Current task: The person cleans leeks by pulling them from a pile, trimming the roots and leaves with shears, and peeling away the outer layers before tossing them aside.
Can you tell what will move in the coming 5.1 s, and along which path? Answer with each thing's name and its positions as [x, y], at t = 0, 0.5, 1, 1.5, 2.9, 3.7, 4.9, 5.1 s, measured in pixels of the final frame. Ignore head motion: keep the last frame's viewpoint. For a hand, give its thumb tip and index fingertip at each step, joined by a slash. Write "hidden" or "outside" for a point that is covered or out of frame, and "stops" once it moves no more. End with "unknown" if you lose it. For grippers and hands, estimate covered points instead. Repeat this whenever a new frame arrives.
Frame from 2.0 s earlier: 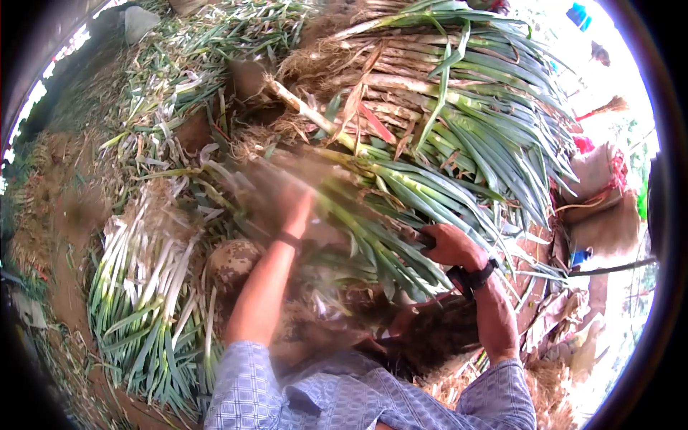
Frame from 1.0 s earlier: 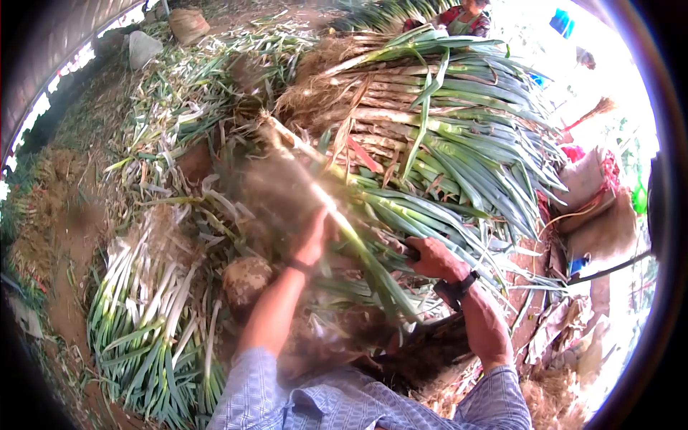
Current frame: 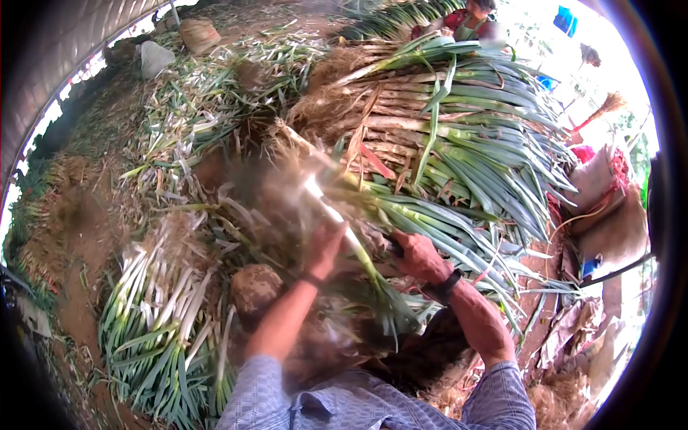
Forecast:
black-handled shears: [383, 239] [368, 230] [368, 229] [382, 277] [376, 276] [384, 271] [393, 251] [384, 243]
thick leek with white stalk: [348, 234] [342, 231] [339, 230] [300, 232] [311, 243] [296, 222] [99, 200] [94, 238]
left hand: [345, 226]/[342, 225] [340, 227]/[339, 228] [327, 225]/[333, 225] [278, 191]/[289, 199] [296, 227]/[311, 233] [279, 207]/[294, 213] [86, 169]/[97, 177] [97, 225]/[96, 229]
right hand: [394, 254]/[392, 241] [375, 245]/[373, 229] [376, 244]/[375, 230] [403, 285]/[394, 271] [400, 288]/[390, 269] [397, 287]/[400, 267] [408, 264]/[409, 256] [398, 257]/[399, 250]

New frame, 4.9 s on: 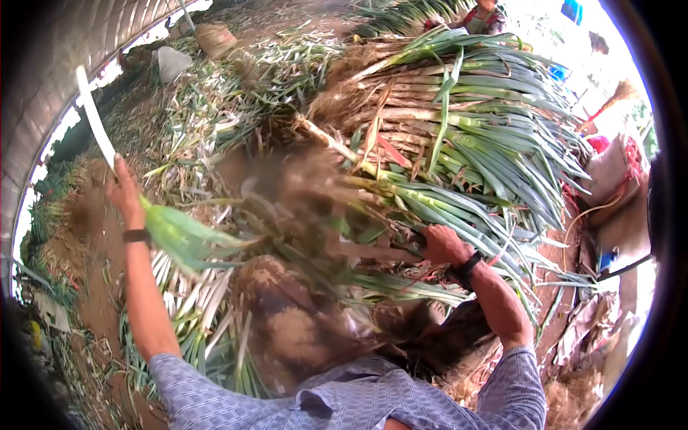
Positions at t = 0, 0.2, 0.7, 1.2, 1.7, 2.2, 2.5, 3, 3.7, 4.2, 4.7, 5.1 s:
black-handled shears: [409, 234] [400, 227] [413, 215] [434, 225] [455, 227] [429, 249] [393, 239] [354, 226] [442, 240] [435, 238] [430, 248] [427, 244]
thick leek with white stalk: [129, 188] [121, 227] hidden hidden hidden hidden hidden hidden hidden hidden hidden hidden
leek with loose outer skin: hidden hidden hidden [371, 191] [381, 229] [364, 230] [350, 229] [335, 228] [350, 217] [355, 223] [349, 222] [348, 223]
left hand: [118, 158]/[128, 165] [126, 213]/[123, 217] [328, 200]/[330, 203] [369, 193]/[367, 184] [401, 235]/[398, 221] [355, 240]/[354, 237] [351, 235]/[353, 233] [351, 232]/[353, 233] [331, 210]/[336, 212] [333, 213]/[343, 213] [327, 214]/[340, 215] [332, 219]/[339, 215]
right hand: [423, 247]/[424, 240] [413, 240]/[415, 234] [429, 228]/[429, 221] [453, 236]/[455, 229] [470, 248]/[473, 238] [449, 258]/[448, 252] [410, 247]/[408, 241] [372, 238]/[367, 232] [460, 252]/[462, 244] [455, 254]/[453, 247] [446, 256]/[443, 249] [446, 254]/[442, 248]

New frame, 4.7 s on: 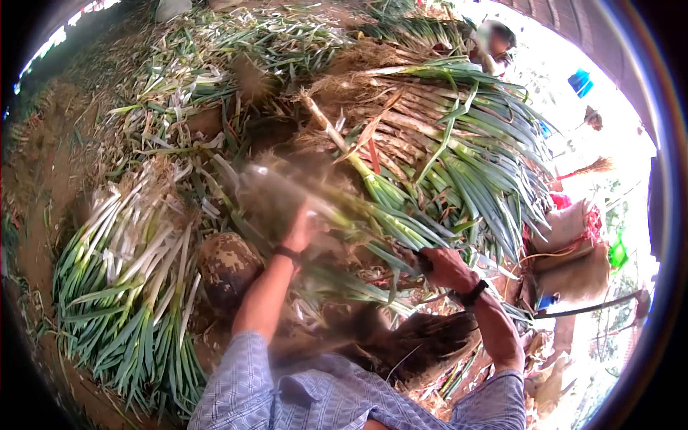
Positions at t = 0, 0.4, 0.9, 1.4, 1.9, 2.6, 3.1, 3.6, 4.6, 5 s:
black-handled shears: [411, 256] [409, 252] [408, 264] [360, 229] [371, 236] [383, 248] [381, 245] [361, 226] [366, 246] [392, 240]
leek with loose outer skin: [328, 213] [326, 214] [327, 223] [320, 220] [310, 219] [315, 211] [326, 209] [321, 218] [266, 206] [73, 109]
left hand: [308, 199]/[320, 203] [313, 206]/[318, 204] [315, 211]/[322, 212] [313, 212]/[322, 212] [301, 213]/[304, 212] [292, 199]/[286, 198] [293, 196]/[300, 190] [307, 207]/[312, 207] [233, 156]/[246, 167] [78, 103]/[80, 108]
right hand: [426, 266]/[422, 260] [426, 265]/[422, 258] [424, 275]/[421, 268] [370, 244]/[370, 235] [382, 256]/[383, 249] [397, 260]/[398, 252] [392, 258]/[388, 244] [374, 245]/[367, 225] [383, 268]/[386, 256] [403, 257]/[404, 249]

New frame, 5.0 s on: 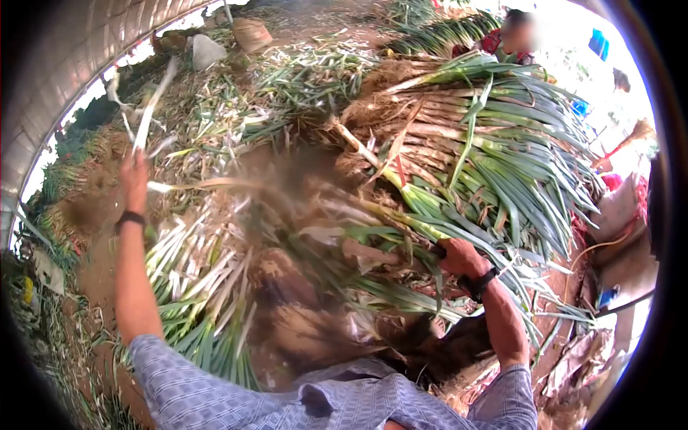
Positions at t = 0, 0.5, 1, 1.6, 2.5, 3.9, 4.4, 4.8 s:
black-handled shears: [426, 244] [394, 223] [385, 212] [376, 202] [431, 246] [416, 261] [412, 261] [398, 249]
leek with loose outer skin: [138, 156] [171, 296] stops
slender leek with green leaves: [371, 219] [371, 219] [366, 213] [364, 211] [370, 223] [353, 223] stops
left hand: [140, 151]/[141, 155] [267, 200]/[270, 201] [342, 208]/[343, 207] [343, 201]/[347, 200] [354, 216]/[358, 213] [347, 211]/[346, 211] [341, 210]/[347, 210] [338, 210]/[347, 212]
right hand: [438, 260]/[439, 252] [410, 236]/[410, 231] [397, 223]/[398, 218] [381, 214]/[380, 205] [447, 257]/[446, 252] [428, 267]/[429, 264] [421, 268]/[418, 260] [404, 254]/[405, 250]

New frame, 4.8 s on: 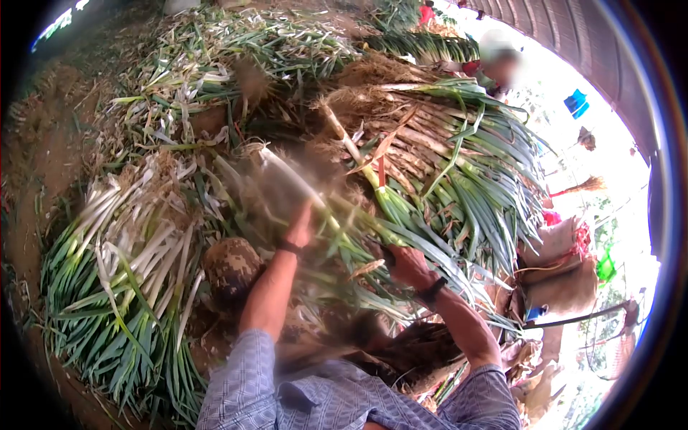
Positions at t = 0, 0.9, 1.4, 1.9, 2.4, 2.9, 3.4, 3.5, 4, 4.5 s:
black-handled shears: [380, 252] [394, 253] [382, 243] [363, 220] [375, 230] [384, 262] [401, 256] [401, 253] [409, 261] [421, 264]
slender leek with green leaves: [325, 213] [335, 224] [331, 230] [324, 221] [314, 215] [294, 200] [87, 65] [74, 113] hidden hidden
left hand: [310, 198]/[319, 202] [329, 219]/[330, 216] [313, 207]/[318, 206] [317, 203]/[323, 209] [275, 181]/[292, 190] [272, 173]/[277, 178] [109, 41]/[98, 52] [94, 99]/[82, 95] [344, 222]/[342, 216] [353, 216]/[351, 214]
right hand: [387, 257]/[386, 253] [399, 271]/[402, 260] [393, 248]/[390, 247] [374, 228]/[370, 219] [390, 241]/[384, 233] [400, 275]/[394, 267] [406, 271]/[403, 260] [409, 267]/[407, 258] [416, 274]/[417, 268] [428, 275]/[429, 268]

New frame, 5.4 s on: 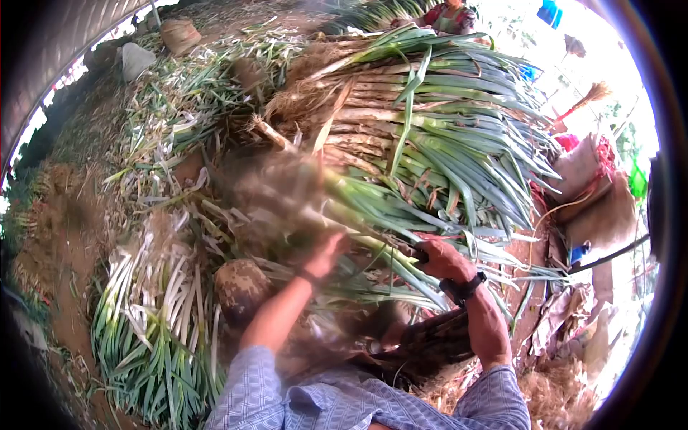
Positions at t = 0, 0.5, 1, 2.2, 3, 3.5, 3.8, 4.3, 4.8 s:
black-handled shears: [406, 248] [385, 248] [375, 237] [375, 250] [359, 245] [366, 247] [366, 243] [381, 248] [408, 242]
long leek with green leaves: [355, 236] [353, 244] [351, 242] [344, 251] [342, 250] [342, 250] [341, 248] [307, 238] [267, 228]
left hand: [342, 232]/[346, 230] [351, 247]/[359, 246] [339, 236]/[350, 237] [311, 223]/[317, 217] [316, 226]/[315, 223] [316, 225]/[314, 223] [316, 224]/[316, 222] [260, 195]/[269, 195] [223, 187]/[230, 198]
right hand: [417, 263]/[418, 256] [399, 259]/[400, 252] [387, 249]/[385, 241] [387, 256]/[392, 252] [367, 250]/[370, 246] [377, 252]/[380, 247] [374, 251]/[376, 246] [397, 261]/[397, 250] [418, 264]/[414, 250]

